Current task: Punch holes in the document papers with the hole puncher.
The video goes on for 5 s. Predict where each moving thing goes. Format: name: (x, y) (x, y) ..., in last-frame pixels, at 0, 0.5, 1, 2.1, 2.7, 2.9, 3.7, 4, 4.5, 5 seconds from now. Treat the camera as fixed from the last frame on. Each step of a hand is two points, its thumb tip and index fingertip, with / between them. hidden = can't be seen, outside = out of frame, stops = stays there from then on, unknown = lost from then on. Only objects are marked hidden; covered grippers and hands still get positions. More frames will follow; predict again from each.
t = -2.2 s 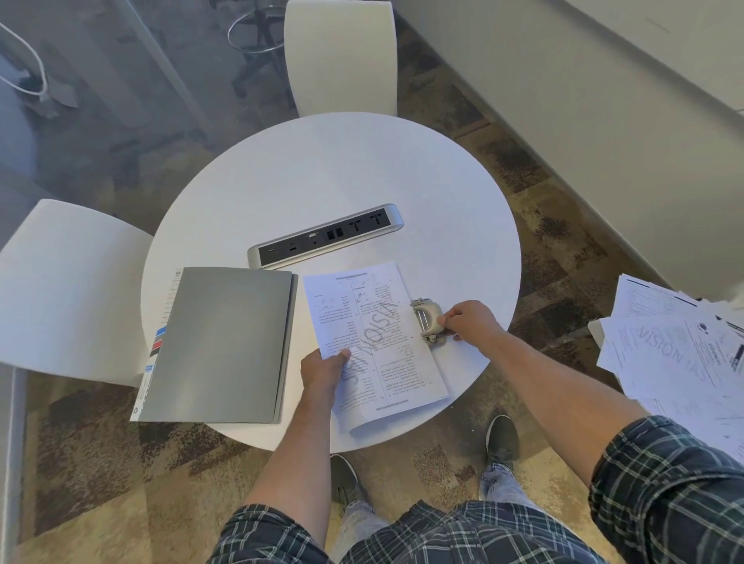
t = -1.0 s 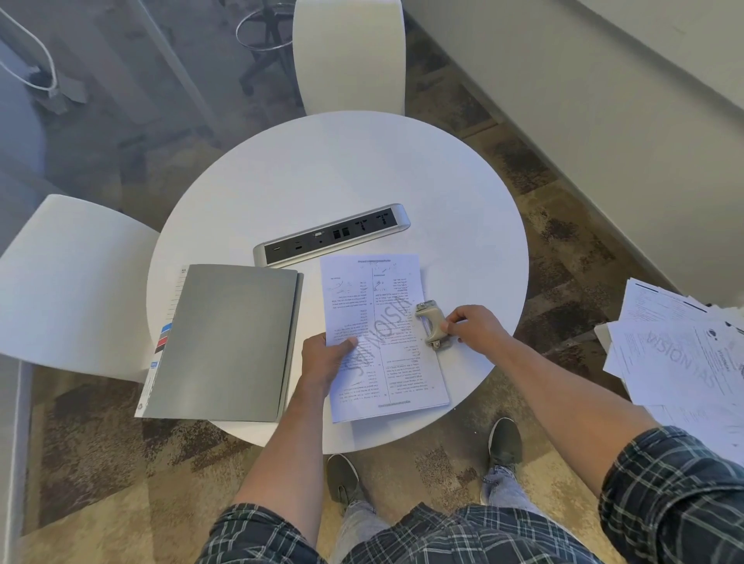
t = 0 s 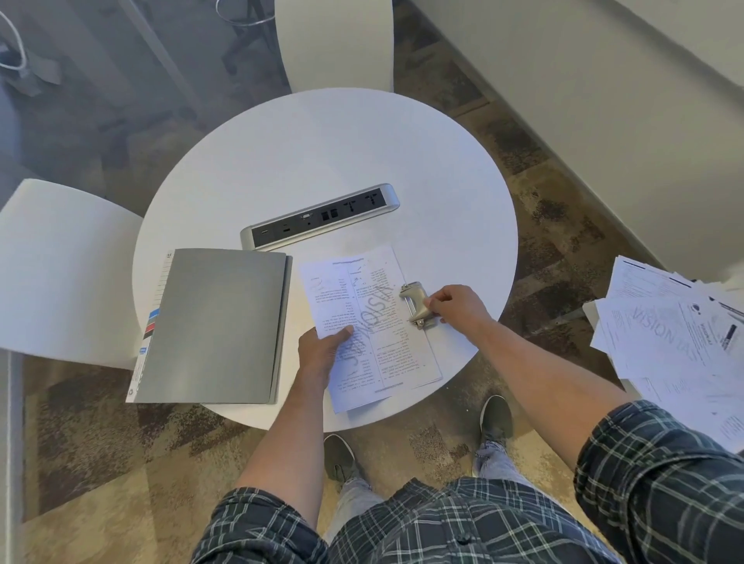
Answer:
metal hole puncher: (417, 306) (418, 305) (415, 305) (415, 302) (415, 303) (414, 303) (411, 302) (423, 301) (440, 293) (443, 293)
left hand: (355, 331)/(347, 325) (357, 345)/(348, 335) (364, 346)/(351, 335) (357, 336)/(343, 329) (360, 339)/(345, 337) (359, 339)/(343, 338) (359, 338)/(344, 337) (355, 341)/(343, 338) (355, 342)/(343, 338) (338, 332)/(338, 327)
right hand: (427, 302)/(433, 309) (437, 329)/(438, 321) (431, 328)/(436, 323) (424, 296)/(435, 309) (422, 299)/(434, 313) (417, 305)/(432, 315) (414, 302)/(435, 298) (432, 299)/(441, 303) (449, 288)/(457, 292) (452, 290)/(455, 276)

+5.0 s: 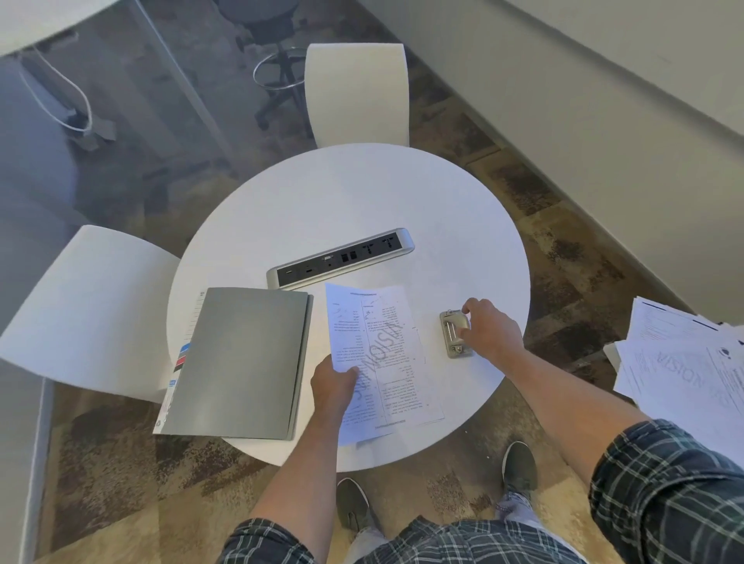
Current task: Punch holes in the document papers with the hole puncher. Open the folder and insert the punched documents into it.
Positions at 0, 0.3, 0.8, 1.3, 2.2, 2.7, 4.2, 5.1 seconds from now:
printed white document papers: (382, 364) (381, 361) (377, 362) (379, 320) (432, 352) (428, 357) (395, 361) (399, 345)
grey ring binder folder: (238, 362) (238, 362) (238, 362) (238, 362) (238, 362) (238, 362) (242, 363) (294, 354)
left hand: (355, 368)/(355, 364) (353, 366)/(359, 361) (357, 367)/(360, 358) (420, 350)/(416, 334) (385, 358)/(377, 360) (369, 358)/(368, 346) (257, 446)/(248, 380) (310, 416)/(324, 374)
right hand: (465, 329)/(468, 315) (434, 338)/(427, 336) (416, 354)/(413, 341) (400, 322)/(393, 313) (451, 327)/(443, 313) (463, 334)/(457, 323) (441, 353)/(438, 339) (452, 353)/(457, 328)

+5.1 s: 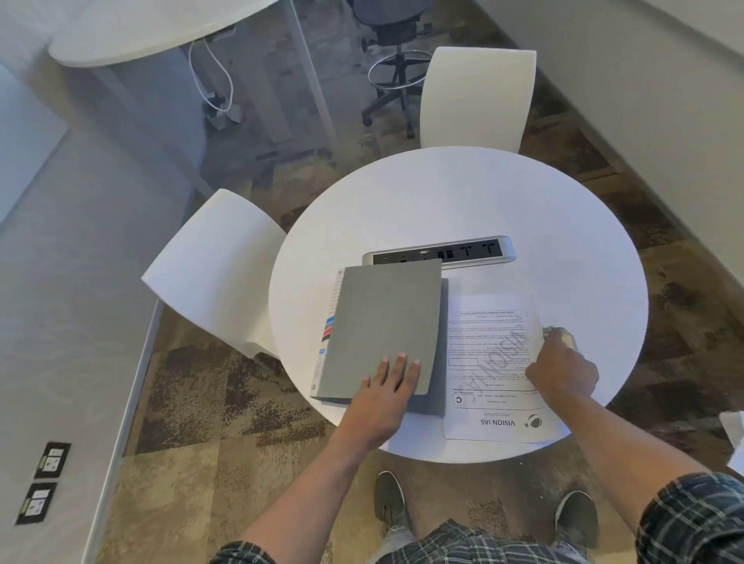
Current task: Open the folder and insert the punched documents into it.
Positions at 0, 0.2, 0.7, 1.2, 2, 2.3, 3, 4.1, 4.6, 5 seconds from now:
printed white document papers: (495, 367) (495, 367) (495, 367) (495, 367) (495, 367) (495, 367) (495, 367) (501, 357) (507, 363) (511, 348)
grey ring binder folder: (381, 336) (392, 337) (387, 354) (355, 360) stops
left hand: (392, 396)/(413, 360) (408, 391)/(418, 353) (338, 380)/(336, 344) (227, 408)/(204, 410) (354, 385)/(369, 355) (357, 381)/(360, 377) (361, 389)/(355, 379) (438, 421)/(433, 369) stops
right hand: (545, 372)/(555, 348) (510, 360)/(509, 335) (442, 398)/(432, 356) (454, 406)/(448, 364) (421, 383)/(374, 348) (386, 385)/(366, 363) (388, 375)/(366, 365) (494, 353)/(540, 335) (504, 352)/(546, 328) (523, 325)/(527, 327)

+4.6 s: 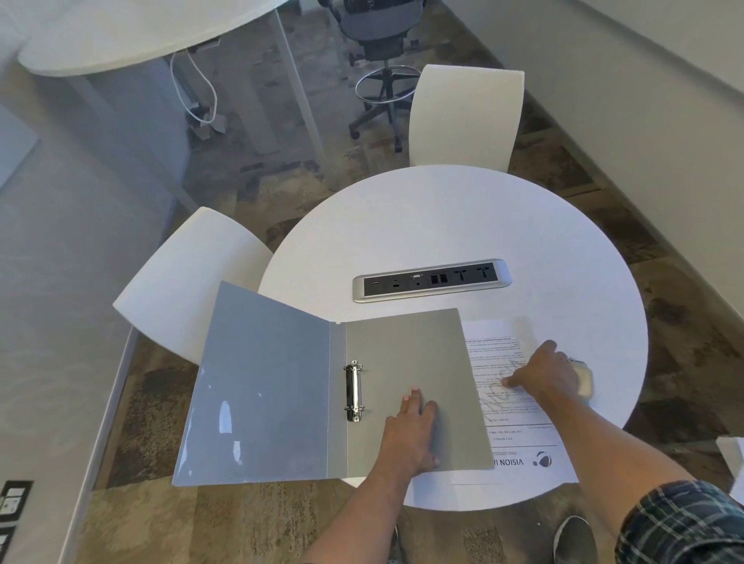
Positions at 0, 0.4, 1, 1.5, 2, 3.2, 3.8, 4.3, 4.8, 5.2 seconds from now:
printed white document papers: (509, 401) (514, 387) (512, 365) (415, 393) (405, 389) (388, 392) (412, 383) stops
grey ring binder folder: (343, 395) (343, 397) (320, 392) stops
left hand: (435, 462)/(430, 404) (435, 462)/(430, 405) (401, 380)/(409, 384) (355, 372)/(352, 375) (356, 365)/(350, 369) (357, 361)/(358, 367) stops
right hand: (503, 385)/(545, 359) (523, 358)/(527, 360) (532, 327)/(533, 330) (430, 360)/(429, 361) (425, 359)/(428, 355) (387, 392)/(391, 369) (356, 427)/(372, 404) (374, 440)/(372, 433) (377, 427)/(368, 422) (396, 455)/(379, 442)

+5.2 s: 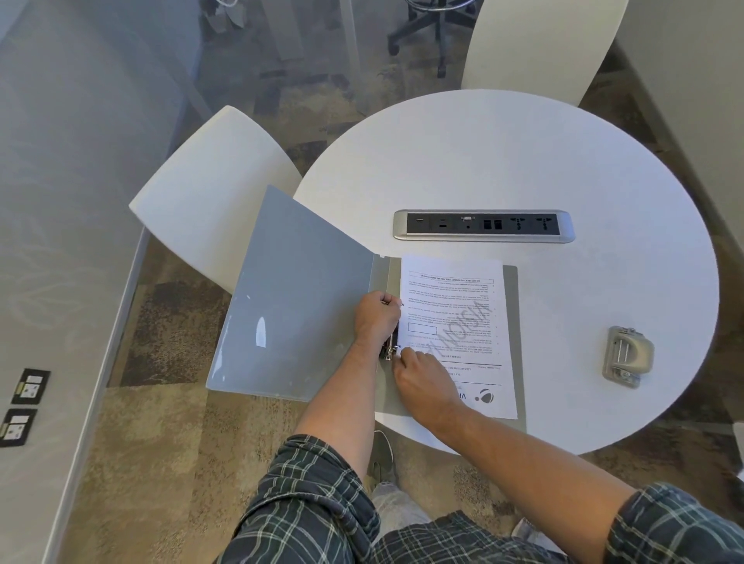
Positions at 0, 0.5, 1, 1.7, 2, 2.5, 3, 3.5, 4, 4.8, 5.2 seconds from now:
printed white document papers: (456, 336) (454, 336) (452, 334) (458, 331) (457, 330) (457, 330) (463, 329) (470, 341) (470, 346) (424, 342) (411, 344)
grey ring binder folder: (357, 326) (357, 326) (354, 326) (362, 315) (362, 314) (363, 315) (368, 318) (386, 337) (389, 341) (377, 346) (377, 346)
left hand: (395, 303)/(399, 308) (393, 313)/(391, 313) (388, 348)/(383, 341) (404, 337)/(391, 341) (404, 339)/(390, 339) (397, 339)/(389, 336) (408, 340)/(396, 341) (422, 357)/(414, 366) (426, 359)/(416, 367) (400, 302)/(409, 339) (414, 320)/(373, 316)
right hand: (430, 400)/(414, 386) (427, 392)/(411, 382) (419, 390)/(400, 359) (388, 390)/(391, 355) (392, 394)/(393, 357) (396, 399)/(393, 354) (439, 352)/(441, 334) (472, 354)/(534, 343) (480, 358)/(527, 353) (416, 349)/(415, 351) (389, 363)/(384, 356)

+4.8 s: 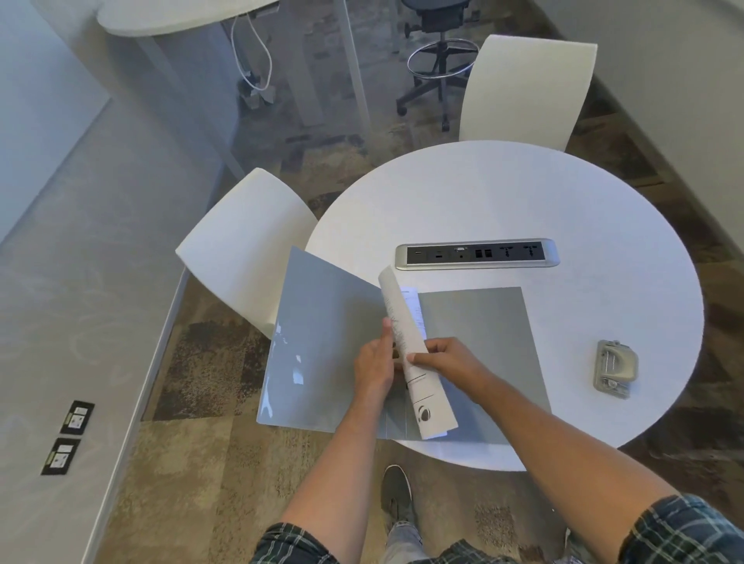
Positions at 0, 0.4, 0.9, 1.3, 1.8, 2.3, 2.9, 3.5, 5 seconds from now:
printed white document papers: (416, 352) (404, 353) (416, 358) (458, 346) (464, 354) (467, 355) (468, 359) stops
left hand: (392, 316)/(405, 353) (406, 333)/(373, 333) (421, 316)/(420, 335) (427, 333)/(428, 335) (421, 338)/(414, 344) (415, 344)/(412, 336) (411, 339)/(412, 337) (410, 339)/(413, 338) (413, 343)/(411, 345)
right hand: (410, 359)/(410, 362) (384, 370)/(382, 366) (410, 358)/(409, 341) (472, 366)/(459, 339) (491, 372)/(476, 345) (503, 364)/(491, 339) (506, 373)/(496, 345) (502, 375)/(499, 344) (431, 349)/(419, 337)

